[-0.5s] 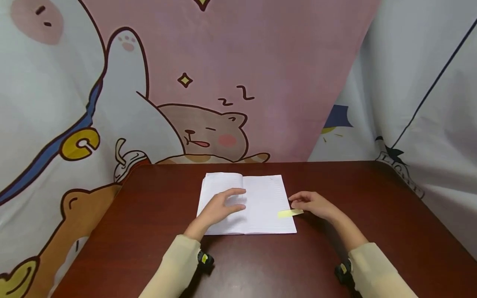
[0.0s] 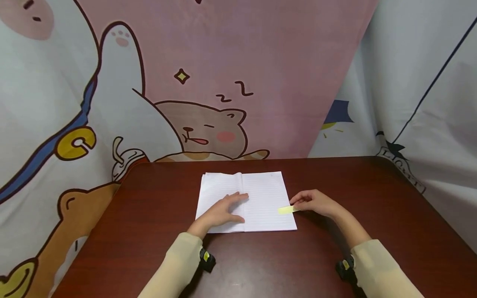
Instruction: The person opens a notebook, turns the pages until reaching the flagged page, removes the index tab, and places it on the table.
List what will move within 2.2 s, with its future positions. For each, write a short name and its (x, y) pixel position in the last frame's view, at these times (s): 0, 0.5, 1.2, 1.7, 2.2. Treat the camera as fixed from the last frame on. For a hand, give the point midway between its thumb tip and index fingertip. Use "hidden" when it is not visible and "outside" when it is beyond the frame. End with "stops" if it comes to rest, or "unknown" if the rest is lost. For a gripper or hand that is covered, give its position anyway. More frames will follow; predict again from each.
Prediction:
yellow index tab: (289, 209) (289, 210) (306, 205) stops
right hand: (297, 206) (299, 210) (314, 204) (317, 203) (320, 201)

